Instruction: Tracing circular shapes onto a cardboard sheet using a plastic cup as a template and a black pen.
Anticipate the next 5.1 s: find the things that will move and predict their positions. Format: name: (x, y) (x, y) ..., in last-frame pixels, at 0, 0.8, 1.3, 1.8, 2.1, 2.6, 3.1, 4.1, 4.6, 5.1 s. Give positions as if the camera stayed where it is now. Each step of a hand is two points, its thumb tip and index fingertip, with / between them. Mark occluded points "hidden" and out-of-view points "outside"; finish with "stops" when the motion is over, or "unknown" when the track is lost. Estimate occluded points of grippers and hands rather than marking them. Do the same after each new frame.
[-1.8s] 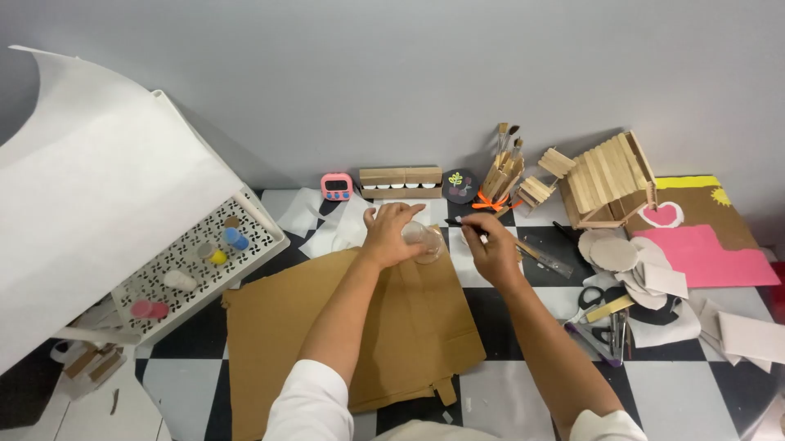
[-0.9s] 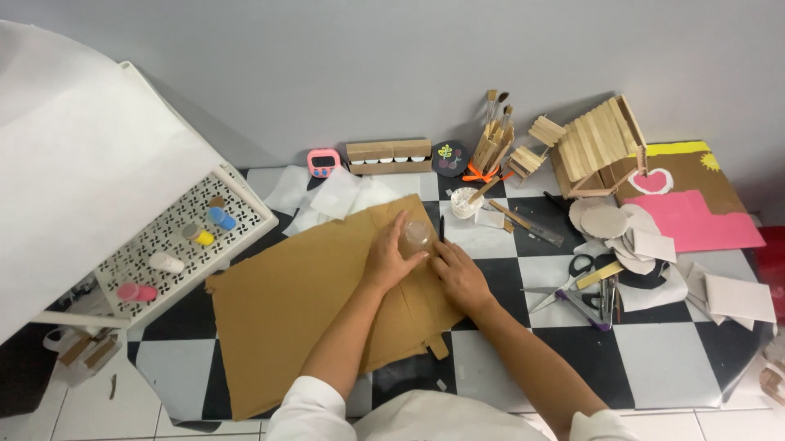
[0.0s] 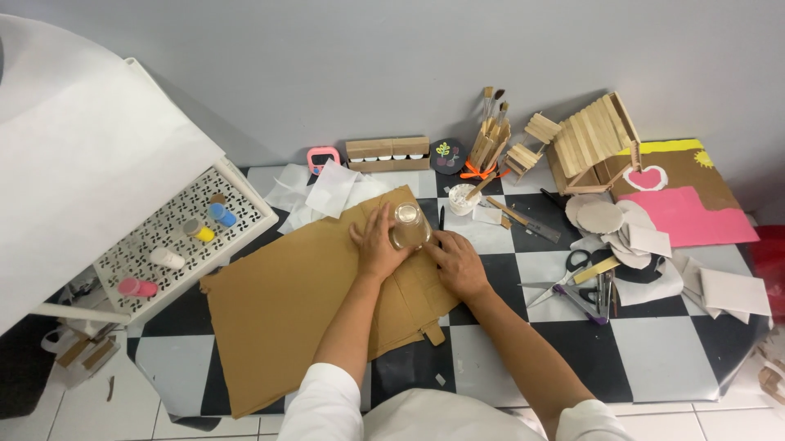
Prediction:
black pen: (442, 225) (444, 229) (453, 248) (460, 252) (450, 257) (446, 258) (444, 244) (458, 228) (457, 237) (455, 214)
right hand: (437, 250)/(423, 243) (444, 252)/(438, 241) (454, 246)/(455, 243) (459, 247)/(461, 245) (449, 253)/(450, 248) (442, 255)/(446, 247) (427, 248)/(430, 237) (444, 226)/(449, 219) (441, 236)/(445, 228) (440, 215)/(444, 208)

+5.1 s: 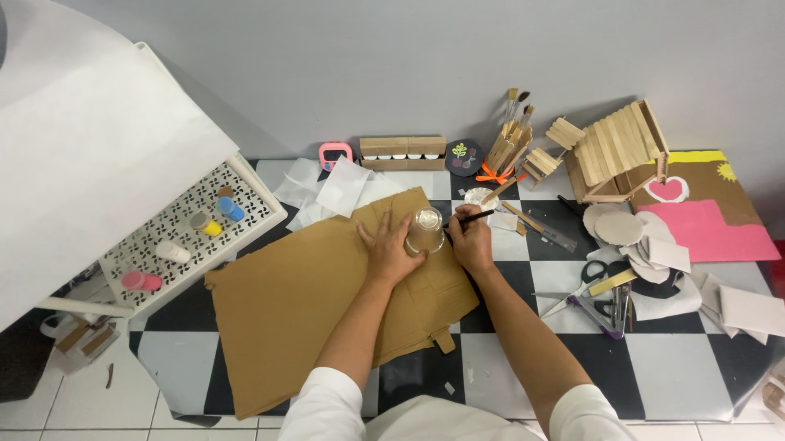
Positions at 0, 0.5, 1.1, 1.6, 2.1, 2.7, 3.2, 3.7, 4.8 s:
black pen: (470, 218) (453, 193) (439, 185) (445, 215) (450, 216) (476, 246) (438, 254) (442, 256) (432, 262)
left hand: (425, 255)/(410, 214) (426, 253)/(411, 216) (425, 255)/(412, 216) (427, 254)/(415, 222) (405, 226)/(421, 226) (410, 229)/(422, 226) (412, 231)/(421, 225) (409, 229)/(421, 225) (412, 221)/(420, 224)
right hand: (454, 218)/(458, 211) (435, 206)/(437, 195) (423, 206)/(420, 194) (427, 213)/(426, 206) (424, 214)/(424, 204) (456, 255)/(467, 241) (424, 257)/(423, 248) (429, 260)/(428, 253) (421, 261)/(419, 257)

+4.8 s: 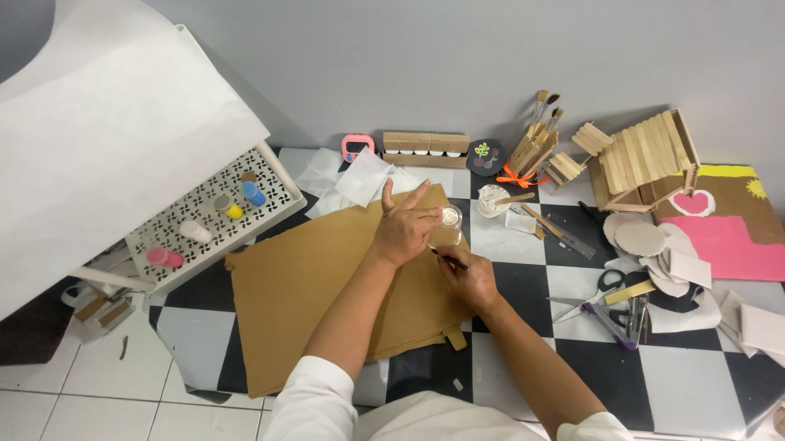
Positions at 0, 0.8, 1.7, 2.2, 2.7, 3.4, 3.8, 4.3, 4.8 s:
black pen: (450, 260) (439, 259) (439, 181) (431, 183) stops
right hand: (440, 258)/(438, 254) (433, 254)/(433, 250) (428, 193)/(427, 184) (423, 206)/(421, 198) (418, 207)/(417, 198) (420, 206)/(418, 196) (425, 199)/(423, 190) (419, 205)/(417, 195) (424, 200)/(423, 192)

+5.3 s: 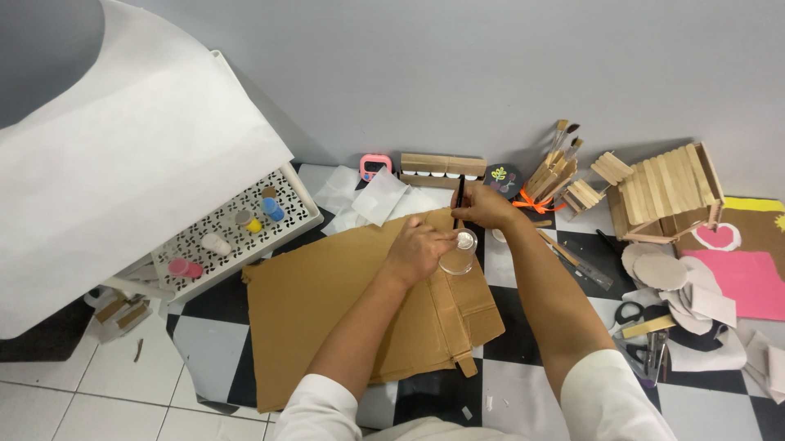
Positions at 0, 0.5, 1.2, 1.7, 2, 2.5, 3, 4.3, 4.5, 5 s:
clear plastic cup: (460, 251) (460, 251) (423, 232) (454, 268) (452, 271) (458, 274) (465, 277) stops
black pen: (459, 200) (497, 200) (478, 307) (485, 290) (485, 291) (489, 292) (499, 290) (514, 285) (506, 284) (499, 285)
brown cardboard sheet: (369, 307) (369, 307) (363, 306) (351, 300) stops
left hand: (449, 240)/(457, 247) (452, 240)/(454, 248) (423, 230)/(406, 213) (461, 282)/(448, 240) (456, 291)/(432, 235) (464, 294)/(433, 236) (450, 297)/(443, 239) (459, 300)/(442, 241) (460, 302)/(443, 242) (459, 297)/(437, 241)
right hand: (450, 218)/(452, 212) (487, 209)/(487, 202) (462, 323)/(461, 303) (466, 297)/(471, 291) (467, 297)/(471, 291) (471, 295)/(475, 292) (480, 290)/(484, 290) (506, 285)/(500, 273) (490, 288)/(487, 280) (479, 288)/(481, 285)

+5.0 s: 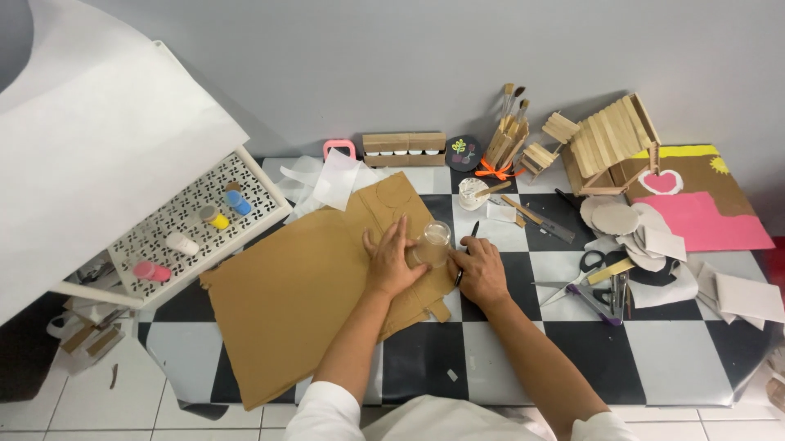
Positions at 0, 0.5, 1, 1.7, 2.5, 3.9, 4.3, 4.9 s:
black pen: (467, 251) (466, 253) (465, 255) (475, 274) (480, 261) (479, 264) (469, 280) (454, 282)
left hand: (430, 267)/(402, 214) (424, 264)/(398, 215) (424, 264)/(399, 213) (430, 266)/(403, 214) (430, 266)/(406, 215) (430, 265)/(408, 216) (430, 263)/(409, 217) (425, 265)/(423, 237)
right hand: (449, 257)/(451, 253) (448, 255)/(448, 252) (452, 257)/(449, 253) (458, 265)/(465, 261) (463, 254)/(468, 251) (463, 255)/(465, 251) (451, 270)/(452, 267) (434, 275)/(431, 271)

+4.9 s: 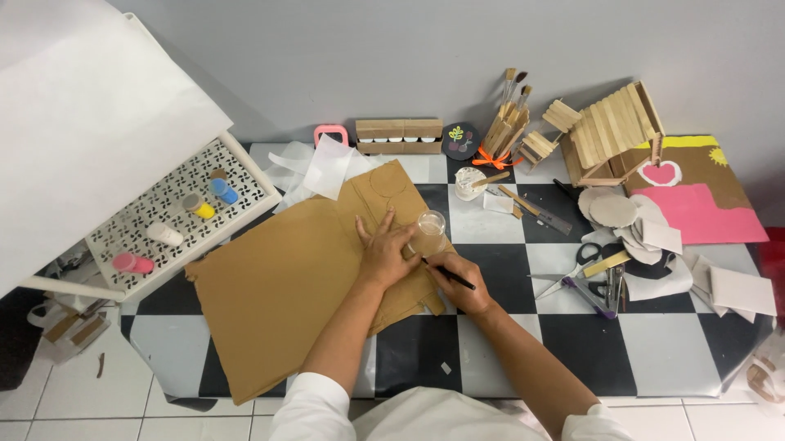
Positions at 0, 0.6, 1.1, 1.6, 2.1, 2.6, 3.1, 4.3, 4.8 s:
black pen: (450, 274) (453, 273) (467, 262) (457, 269) (457, 270) (471, 265) (458, 256) (449, 192) (443, 192)
left hand: (420, 256)/(418, 227) (417, 256)/(417, 227) (420, 256)/(418, 227) (424, 253)/(409, 217) (430, 255)/(417, 221) (430, 257)/(417, 221) (409, 228)/(425, 221) (428, 234)/(434, 230) (426, 234)/(433, 230)
right hand: (429, 267)/(427, 263) (433, 264)/(429, 260) (463, 244)/(453, 235) (464, 248)/(453, 239) (464, 248)/(452, 241) (453, 239)/(454, 220) (440, 233)/(435, 223) (433, 205)/(435, 197) (426, 207)/(427, 200)

